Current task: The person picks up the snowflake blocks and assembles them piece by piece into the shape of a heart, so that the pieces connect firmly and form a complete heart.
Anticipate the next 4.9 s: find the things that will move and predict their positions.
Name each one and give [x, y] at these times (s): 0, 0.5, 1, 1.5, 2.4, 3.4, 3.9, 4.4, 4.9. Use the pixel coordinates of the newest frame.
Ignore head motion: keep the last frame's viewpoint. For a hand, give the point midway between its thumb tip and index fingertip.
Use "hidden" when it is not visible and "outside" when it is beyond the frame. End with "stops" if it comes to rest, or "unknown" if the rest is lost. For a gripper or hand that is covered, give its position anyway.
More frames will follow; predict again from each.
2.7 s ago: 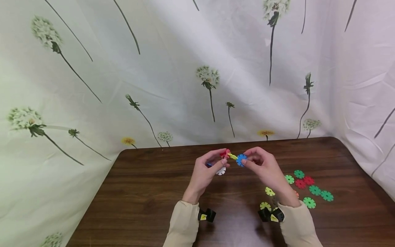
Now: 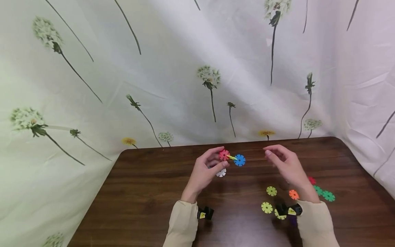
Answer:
chain of joined snowflake blocks: [225, 157] [224, 157] [224, 157] [223, 156] [221, 156] [220, 158] [218, 162] stops
blue snowflake block: [239, 160] [239, 160] [239, 159] [239, 159] [238, 156] [236, 155] [232, 157] stops
brown snowflake block: hidden [282, 184] [282, 184] [282, 184] [275, 166] [246, 159] [242, 161] [239, 162] [239, 161]
right hand: [257, 151] [274, 173] [275, 184] [275, 184] [268, 167] [238, 162] [234, 164] [230, 164] [230, 164]

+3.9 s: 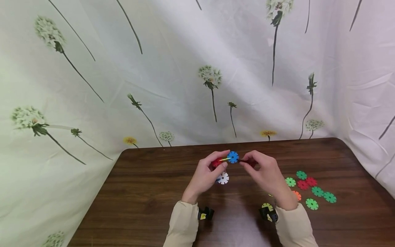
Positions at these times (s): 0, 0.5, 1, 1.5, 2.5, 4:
brown snowflake block: [243, 161] [240, 162] [240, 162] [239, 161] [237, 159] [235, 158]
left hand: [221, 159] [219, 156] [218, 156] [218, 155] [216, 154] [214, 153]
right hand: [234, 164] [230, 164] [231, 164] [229, 162] [239, 159] [263, 192]

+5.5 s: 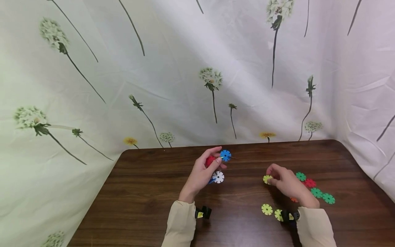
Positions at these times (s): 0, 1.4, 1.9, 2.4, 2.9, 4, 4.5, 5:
yellow snowflake block: [267, 179] [249, 160] [243, 160] [242, 160] [241, 161] [241, 160] stops
right hand: [259, 177] [243, 157] [237, 157] [237, 157] [235, 159] [234, 158] [239, 155] [271, 151]

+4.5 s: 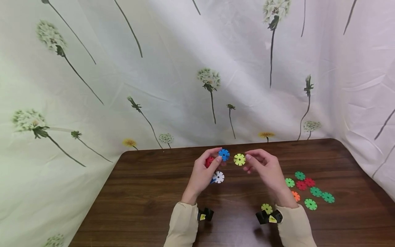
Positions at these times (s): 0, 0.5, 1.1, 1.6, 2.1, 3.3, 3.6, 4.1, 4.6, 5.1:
light green snowflake block: [289, 183] [289, 183] [289, 183] [287, 182] [284, 179] [268, 161] [251, 161] [246, 161] [245, 161] [242, 161]
right hand: [238, 155] [270, 151] [281, 175] [279, 182] [278, 180] [260, 162] [245, 162] [239, 163] stops

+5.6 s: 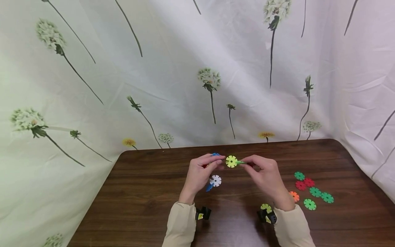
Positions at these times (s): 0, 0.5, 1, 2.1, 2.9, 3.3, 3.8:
right hand: [233, 164] [233, 163] [233, 162] [281, 154] [293, 173] stops

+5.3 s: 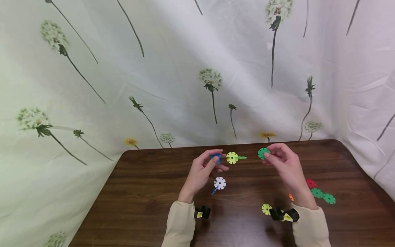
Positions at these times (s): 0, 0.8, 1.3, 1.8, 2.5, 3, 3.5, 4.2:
blue snowflake block: [217, 158] [217, 158] [216, 157] [213, 155] [212, 155] [210, 155] [210, 155] [214, 159]
dark green snowflake block: [264, 154] [253, 158] [251, 157] [248, 158] [246, 159] [244, 158] [244, 159] [246, 156]
right hand: [257, 152] [246, 155] [245, 155] [241, 157] [239, 157] [238, 156] [237, 156] [240, 153]

